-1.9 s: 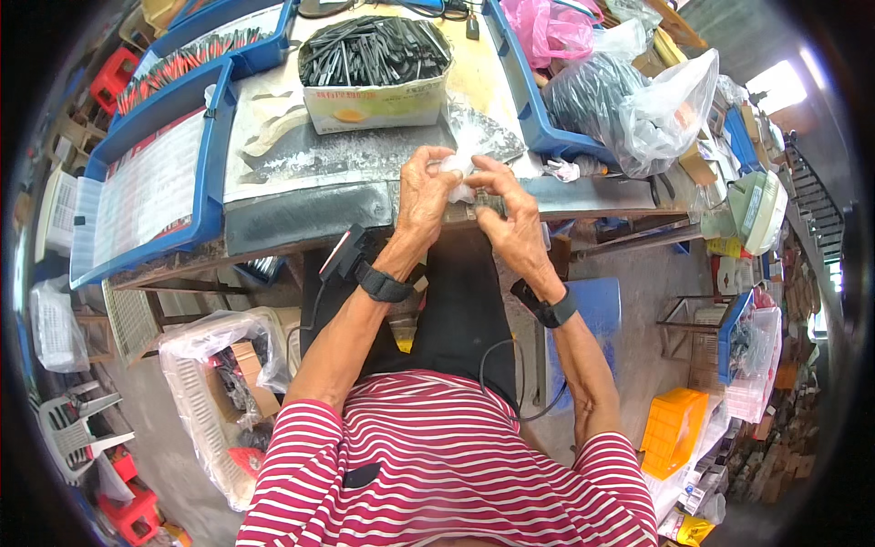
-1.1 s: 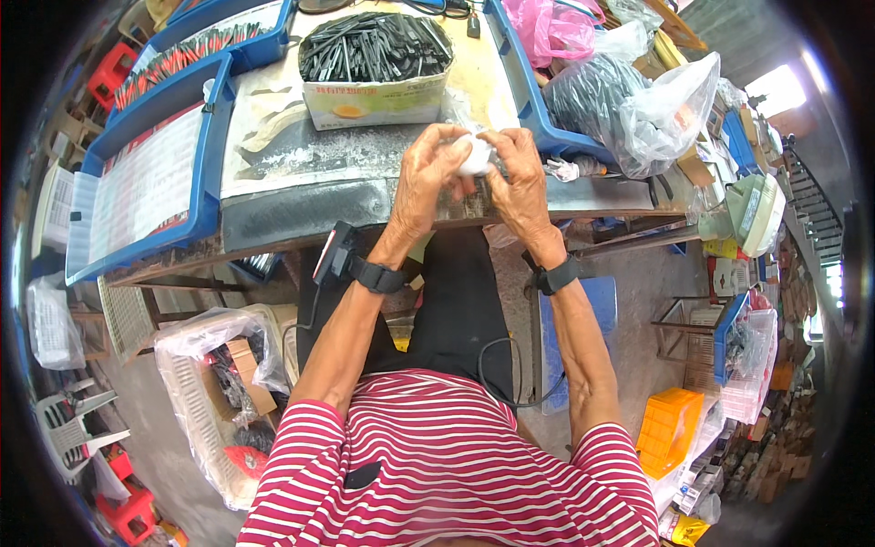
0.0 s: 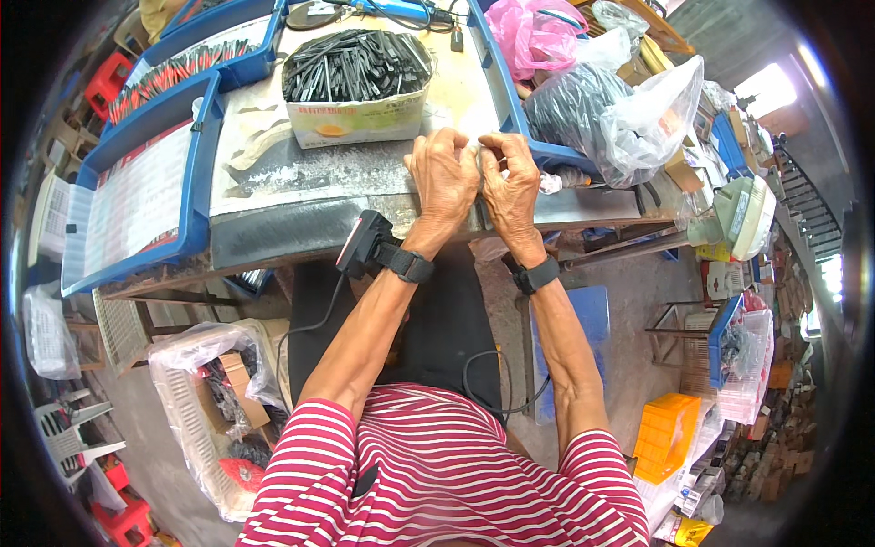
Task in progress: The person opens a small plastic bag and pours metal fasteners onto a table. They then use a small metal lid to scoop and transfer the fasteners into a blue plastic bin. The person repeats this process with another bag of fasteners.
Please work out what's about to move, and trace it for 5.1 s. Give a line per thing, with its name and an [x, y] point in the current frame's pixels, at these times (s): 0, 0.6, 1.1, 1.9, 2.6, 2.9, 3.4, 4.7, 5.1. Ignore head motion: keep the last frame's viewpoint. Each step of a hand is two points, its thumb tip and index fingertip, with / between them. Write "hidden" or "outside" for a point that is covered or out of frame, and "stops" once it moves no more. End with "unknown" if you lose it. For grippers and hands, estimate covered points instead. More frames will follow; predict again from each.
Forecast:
small clear plastic bag of metal fasteners: [476, 161] [468, 159] [472, 169] [487, 178] [487, 168] [498, 167] [489, 176] [453, 177] [444, 181]
left hand: [469, 151]/[465, 149] [464, 138]/[458, 132] [467, 138]/[462, 139] [479, 167]/[485, 162] [467, 171]/[475, 144] [472, 183]/[483, 151] [458, 176]/[457, 158] [436, 157]/[430, 146] [435, 158]/[435, 152]
right hand: [485, 152]/[487, 146] [475, 150]/[481, 142] [482, 172]/[485, 169] [509, 156]/[505, 147] [513, 190]/[501, 174] [594, 105]/[598, 87] [646, 183]/[632, 139] [483, 174]/[495, 151] [479, 175]/[491, 163]

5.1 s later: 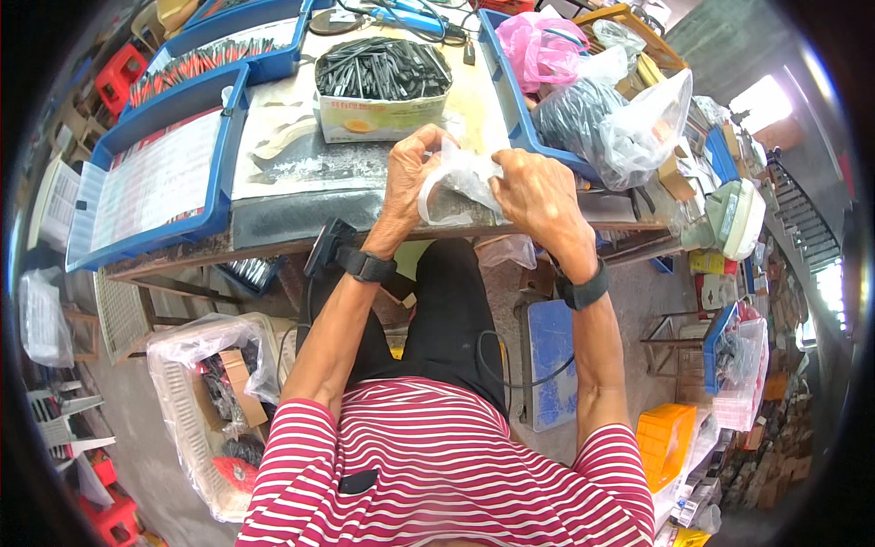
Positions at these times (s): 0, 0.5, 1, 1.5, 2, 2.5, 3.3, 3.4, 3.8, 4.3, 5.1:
small clear plastic bag of metal fasteners: [462, 175] [485, 174] [485, 156] [470, 168] [464, 158] [461, 167] [456, 178] stops
tiny knotted packet of fasteners: hidden hidden hidden hidden hidden hidden [380, 139] [369, 145] [362, 144] [344, 148] [355, 162]
left hand: [453, 156]/[453, 151] [462, 166]/[477, 149] [450, 195]/[464, 182] [463, 227]/[472, 214] [473, 235]/[478, 223] [466, 207]/[469, 198] [393, 150]/[392, 133] [378, 154]/[377, 148] [364, 155]/[364, 156] [343, 159]/[340, 149] [348, 165]/[347, 152]
right hand: [493, 172]/[503, 163] [494, 154]/[500, 139] [521, 114]/[519, 112] [506, 128]/[512, 112] [467, 180]/[469, 174] [493, 150]/[495, 145] [432, 121]/[430, 102] [487, 112]/[489, 88] [502, 145]/[499, 110] [400, 162]/[387, 142] [391, 170]/[389, 161]

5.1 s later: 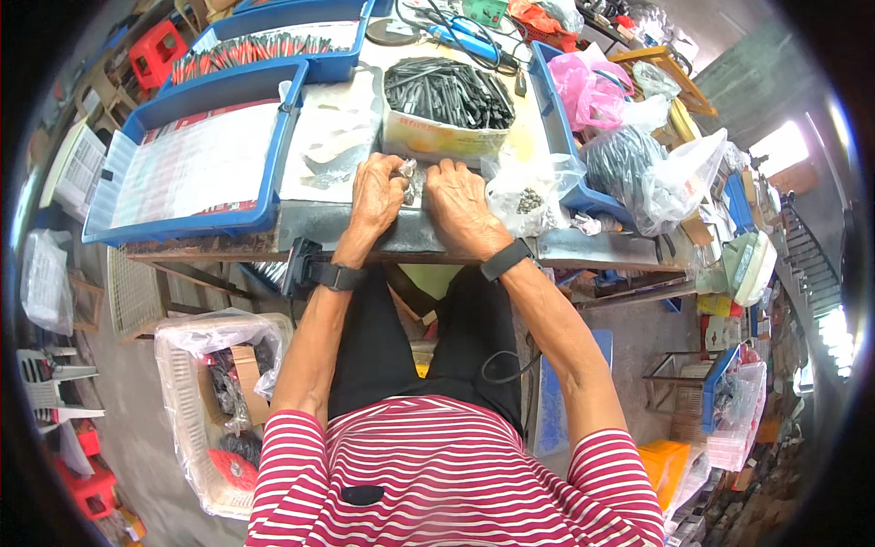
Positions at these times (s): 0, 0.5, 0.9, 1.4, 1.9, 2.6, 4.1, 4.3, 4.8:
small clear plastic bag of metal fasteners: [528, 196] [528, 196] [537, 201] [523, 207] [560, 181] [571, 180] [554, 194] stops
left hand: [399, 181]/[400, 168] [418, 169]/[418, 141] [528, 195]/[503, 157] [500, 203]/[496, 191] [555, 152]/[554, 153] [556, 141]/[560, 138] [531, 193]/[548, 169] [519, 195]/[535, 172] [518, 188]/[530, 160]
right hand: [441, 192]/[440, 183] [471, 184]/[470, 178] [564, 177]/[564, 144] [547, 177]/[529, 154] [573, 152]/[577, 148] [579, 157]/[582, 144] [544, 163]/[536, 171] [547, 164]/[537, 167] [561, 164]/[551, 166]

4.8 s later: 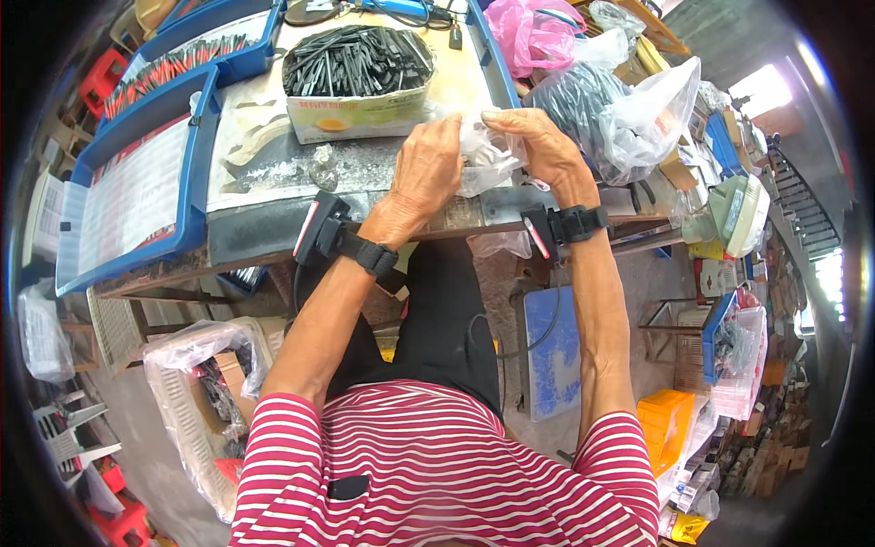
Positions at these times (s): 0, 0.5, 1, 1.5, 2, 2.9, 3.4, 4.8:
small clear plastic bag of metal fasteners: [484, 155] [480, 150] [473, 155] [474, 169] [468, 161] [480, 123] [481, 115] [464, 127]
left hand: [452, 150]/[460, 117] [444, 156]/[466, 118] [457, 138]/[453, 124] [460, 128]/[444, 133] [458, 126]/[443, 137] [490, 82]/[481, 85] [465, 114]/[466, 78] [337, 165]/[325, 154]
right hand: [497, 116]/[487, 120] [491, 106]/[482, 105] [495, 132]/[508, 103] [508, 169]/[504, 149] [455, 209]/[454, 193] [464, 173]/[460, 162] [472, 171]/[463, 162] [478, 176]/[468, 158]

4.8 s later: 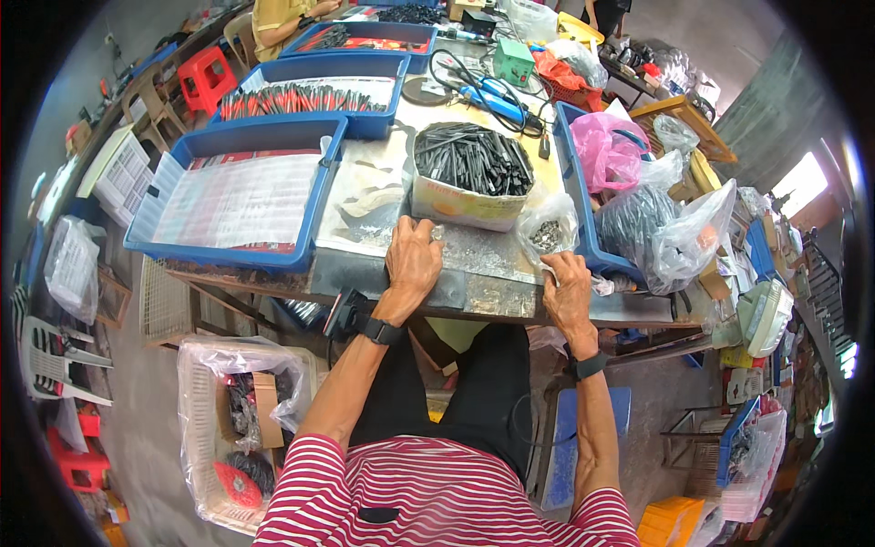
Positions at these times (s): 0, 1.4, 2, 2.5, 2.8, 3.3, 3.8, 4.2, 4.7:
tiny knotted packet of fasteners: [436, 235] [541, 255] hidden hidden hidden hidden hidden hidden hidden
large clear bag of dark parts: [656, 232] [656, 232] [648, 218] [653, 200] [646, 203] [642, 206] [650, 197] [629, 188] [637, 183]
left hand: [438, 242]/[429, 230] [553, 269]/[551, 260] [618, 263]/[628, 239] [609, 238]/[630, 203] [605, 227]/[621, 199] [624, 249]/[635, 232] [640, 188]/[642, 187] [616, 152]/[615, 152] [632, 151]/[632, 146]
right hand: [549, 276]/[544, 259] [686, 295]/[687, 286] [665, 227]/[667, 228] [643, 206]/[653, 202] [628, 198]/[645, 188] [661, 224]/[661, 227] [675, 184]/[672, 191] [676, 218]/[674, 214] [629, 243]/[628, 249]

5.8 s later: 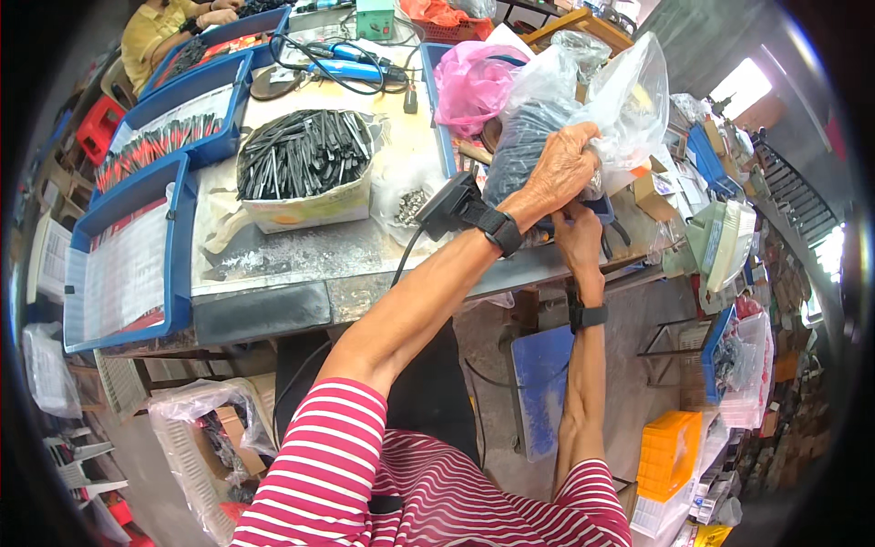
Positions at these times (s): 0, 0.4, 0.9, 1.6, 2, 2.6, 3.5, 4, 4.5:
tiny knotted packet of fasteners: hidden hidden [480, 218] [350, 362] [355, 375] [349, 378] [368, 391] [375, 390] [377, 379]
pink plastic bag: [476, 85] [476, 85] [476, 85] [476, 85] [476, 85] [470, 67] stops
left hand: [593, 159]/[599, 144] [564, 182]/[574, 170] [490, 226]/[490, 192] [358, 355]/[368, 340] [364, 369]/[373, 355] [356, 374]/[364, 361] [374, 386]/[383, 375] [383, 387]/[391, 377] [386, 375]/[395, 366]
right hand: [553, 209]/[558, 206] [562, 199]/[560, 206] [478, 126]/[484, 122] [477, 135]/[481, 132] [481, 133]/[484, 132] [478, 116]/[485, 115] [465, 122]/[467, 122] [461, 141]/[464, 139] [443, 204]/[446, 201]

